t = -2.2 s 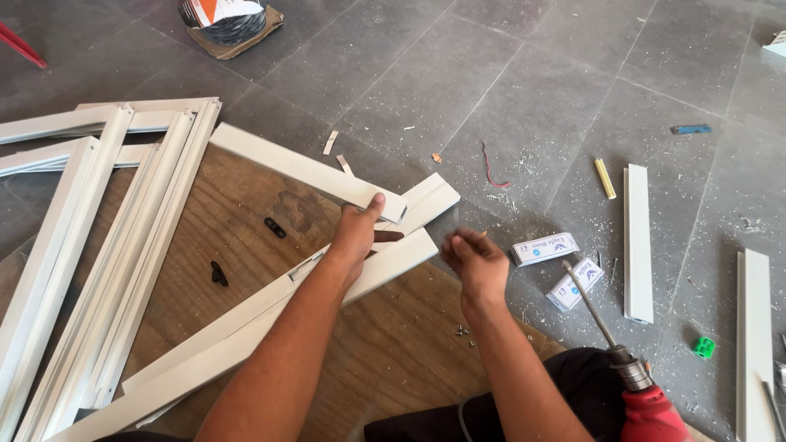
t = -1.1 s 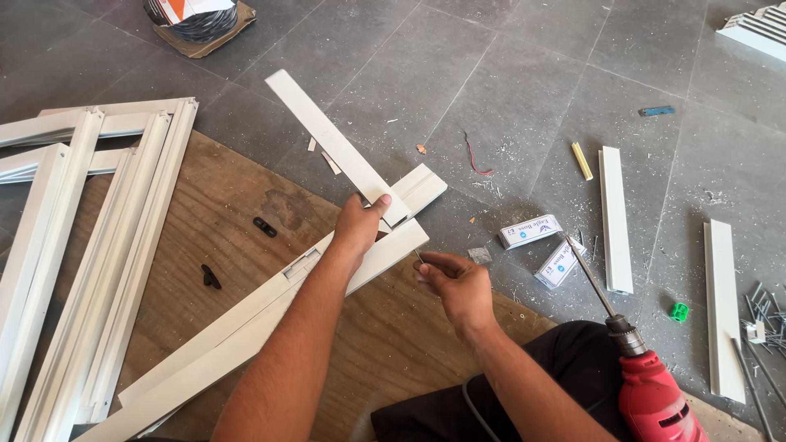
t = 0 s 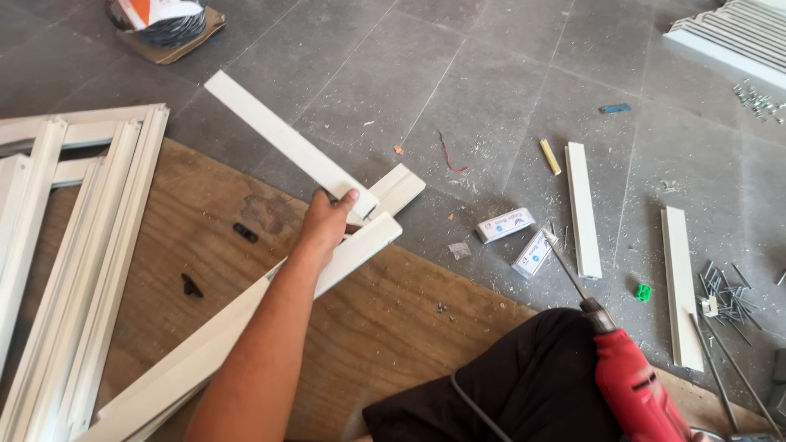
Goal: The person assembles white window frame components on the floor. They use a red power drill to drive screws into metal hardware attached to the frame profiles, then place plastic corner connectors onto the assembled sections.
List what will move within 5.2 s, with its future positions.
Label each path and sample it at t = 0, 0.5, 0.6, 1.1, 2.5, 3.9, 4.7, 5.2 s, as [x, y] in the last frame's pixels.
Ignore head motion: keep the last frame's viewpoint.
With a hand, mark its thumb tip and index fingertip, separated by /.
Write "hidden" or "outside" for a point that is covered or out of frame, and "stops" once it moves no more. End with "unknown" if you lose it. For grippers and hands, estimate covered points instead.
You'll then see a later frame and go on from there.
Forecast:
short white frame profile: [291, 142] [212, 106] [201, 102] [148, 35] [167, 47] [185, 41] [216, 39] [207, 45]
long white frame profile: [203, 357] [147, 345] [143, 341] [105, 316] [112, 316] [112, 307] [117, 321] [117, 313]
red power drill: [630, 387] [521, 249] [490, 247] [448, 281] [443, 278] [432, 281] [427, 290] [434, 288]
left hand: [355, 192]/[346, 196] [293, 145]/[286, 154] [286, 139]/[280, 148] [251, 95]/[237, 103] [259, 104]/[246, 111] [262, 106]/[267, 119] [278, 109]/[271, 120] [265, 100]/[266, 117]
right hand: [636, 336]/[656, 319] [539, 292]/[508, 258] [514, 295]/[483, 260] [472, 323]/[445, 276] [469, 319]/[443, 272] [453, 322]/[441, 267] [440, 327]/[428, 278] [451, 326]/[439, 276]

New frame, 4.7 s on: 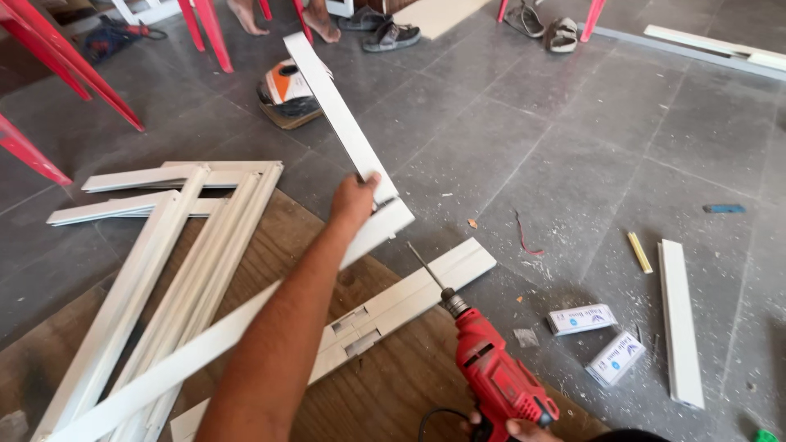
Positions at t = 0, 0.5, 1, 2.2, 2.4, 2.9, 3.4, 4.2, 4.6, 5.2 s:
short white frame profile: [340, 118] [332, 122] [336, 122] [333, 123] [332, 117] [325, 120] [323, 121] [320, 120] [317, 122] [316, 126]
long white frame profile: [215, 340] [217, 333] [219, 330] [201, 343] [210, 334] [214, 336] [211, 341] [204, 347] [203, 350] [202, 355]
right hand: [506, 416]/[497, 357] [519, 418]/[509, 358] [527, 424]/[516, 356] [525, 419]/[496, 365] [523, 420]/[499, 363] [514, 425]/[501, 360] [516, 417]/[496, 360] [518, 414]/[498, 350] stops

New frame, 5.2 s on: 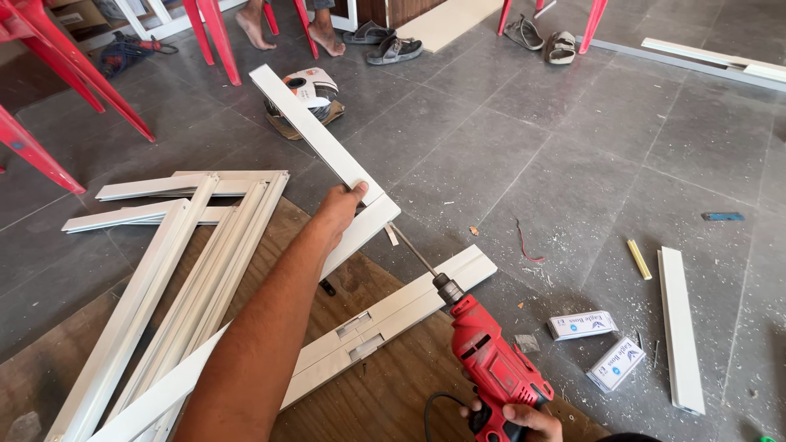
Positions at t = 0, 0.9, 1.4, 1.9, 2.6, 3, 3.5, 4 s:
short white frame profile: [316, 135] [310, 122] [300, 112] [295, 113] [304, 104] [304, 103] [306, 113] [310, 142]
long white frame profile: [203, 359] [200, 358] [191, 365] [177, 375] [308, 260] [311, 257] [312, 261] [269, 313]
left hand: [364, 184]/[364, 194] [376, 193]/[370, 193] [374, 192]/[365, 189] [368, 198]/[361, 190] [375, 195]/[376, 196] [374, 194]/[377, 194] [374, 193]/[376, 196] [342, 267]/[329, 242]
right hand: [514, 412]/[499, 352] [514, 407]/[493, 346] [508, 406]/[490, 344] [513, 405]/[492, 343] [520, 402]/[495, 335] [518, 404]/[488, 340] [520, 407]/[494, 340] [524, 396]/[506, 327]

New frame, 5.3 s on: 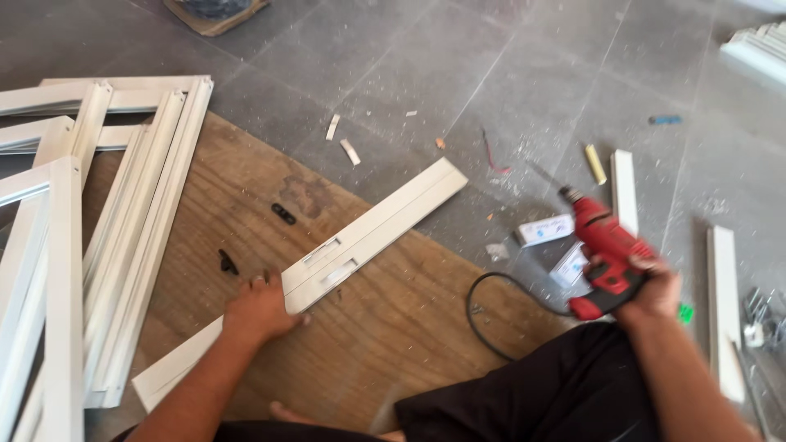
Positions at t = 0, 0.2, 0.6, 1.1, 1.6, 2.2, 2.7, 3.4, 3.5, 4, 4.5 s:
red power drill: [608, 246] [596, 249] [570, 240] stops
white slotted profile: [319, 254] [332, 258] [337, 230] [359, 234] [344, 199] [348, 199] [361, 238] [356, 257] stops
white slotted profile: [335, 274] [348, 276] [360, 247] [384, 225] [370, 199] [378, 196] [385, 230] [385, 256] stops
small white Eagle Boss box: [569, 265] [569, 265] [569, 265] [569, 265] [569, 265] [569, 265] [569, 265] [569, 265] [569, 265] [569, 265] [615, 229]
left hand: [302, 318]/[266, 266] [308, 323]/[279, 276] [332, 285]/[285, 239] [414, 262]/[355, 270] [368, 220]/[363, 217] [378, 218]/[339, 213] [389, 281]/[369, 272] [384, 301]/[383, 268] [386, 299]/[387, 266] [404, 332]/[394, 291] [400, 315]/[384, 291]
right hand: [634, 259]/[609, 228] [615, 260]/[590, 243] [573, 255]/[594, 258] [418, 269]/[402, 273] [381, 227]/[377, 232] [387, 224]/[389, 213] [405, 264]/[412, 248] [388, 297]/[400, 257] [388, 295]/[397, 259] [415, 311]/[411, 289] [587, 241]/[622, 236]

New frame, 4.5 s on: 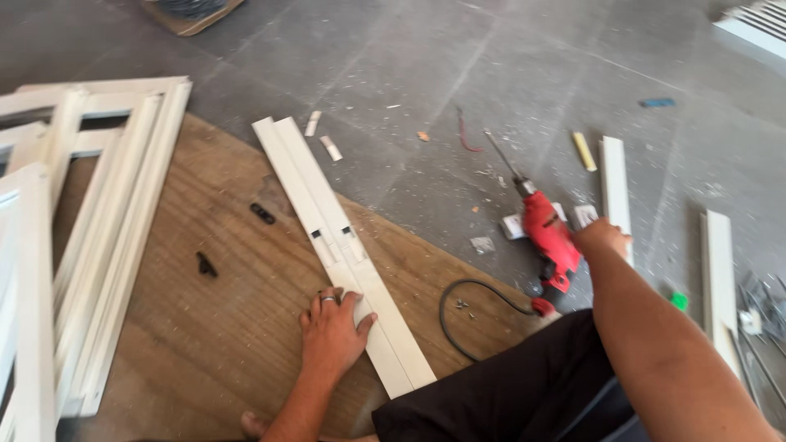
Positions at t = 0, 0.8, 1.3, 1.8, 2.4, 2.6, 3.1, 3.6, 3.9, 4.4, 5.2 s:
small white Eagle Boss box: [588, 220] [310, 301] [344, 302] [359, 310] [351, 303] [353, 300] [356, 304] [330, 291] [224, 282] [110, 343] [110, 343]
white sliding window latch: hidden hidden hidden hidden hidden hidden hidden [374, 274] [377, 265] [349, 305] [340, 311]
clear plastic bag: hidden hidden hidden hidden hidden hidden hidden [370, 271] [376, 262] [339, 307] [343, 308]
left hand: [373, 316]/[356, 292] [309, 274]/[311, 275] [353, 310]/[347, 281] [354, 321]/[360, 290] [352, 314]/[349, 283] [353, 314]/[348, 281] [346, 316]/[352, 285] [327, 309]/[317, 274] [227, 301]/[202, 297] [336, 319]/[326, 299] [348, 322]/[337, 301]
right hand: [566, 232]/[601, 225] [356, 303]/[352, 288] [379, 292]/[376, 276] [384, 302]/[378, 279] [371, 285]/[378, 289] [374, 295]/[379, 291] [371, 301]/[370, 301] [401, 263]/[396, 262] [413, 254]/[401, 256] [375, 282]/[368, 284] [358, 302]/[357, 293]

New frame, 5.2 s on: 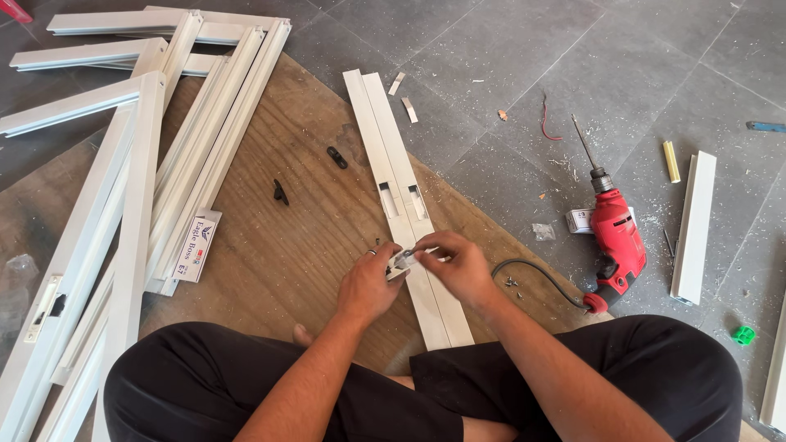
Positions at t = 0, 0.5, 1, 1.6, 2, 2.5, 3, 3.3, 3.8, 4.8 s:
white sliding window latch: [399, 263] [404, 282] [389, 258] [413, 260] [423, 240] [393, 261] [344, 240] [326, 239] [326, 239] [416, 204]
white sliding window latch: hidden hidden hidden hidden [424, 251] [386, 255] [351, 258] [333, 277] stops
clear plastic bag: [404, 259] [407, 280] [399, 249] [416, 257] [397, 250] [355, 258] [299, 267] [264, 272] [204, 281] [204, 281]
black plastic latch hook: hidden hidden hidden hidden hidden hidden [359, 238] [364, 235] [310, 189] [310, 189]
left hand: [406, 273]/[398, 252] [384, 286]/[393, 263] [391, 272]/[373, 258] [412, 272]/[399, 252] [384, 253]/[381, 248] [344, 245]/[342, 232] [245, 249]/[244, 243] [274, 242]/[272, 224] [299, 247]/[283, 228] [313, 244]/[302, 234]
right hand: [419, 256]/[418, 249] [406, 288]/[408, 280] [458, 227]/[447, 233] [453, 243]/[438, 244] [456, 229]/[436, 225] [411, 259]/[404, 246] [374, 250]/[372, 245] [380, 244]/[383, 234] [372, 217]/[377, 212] [418, 212]/[423, 210]

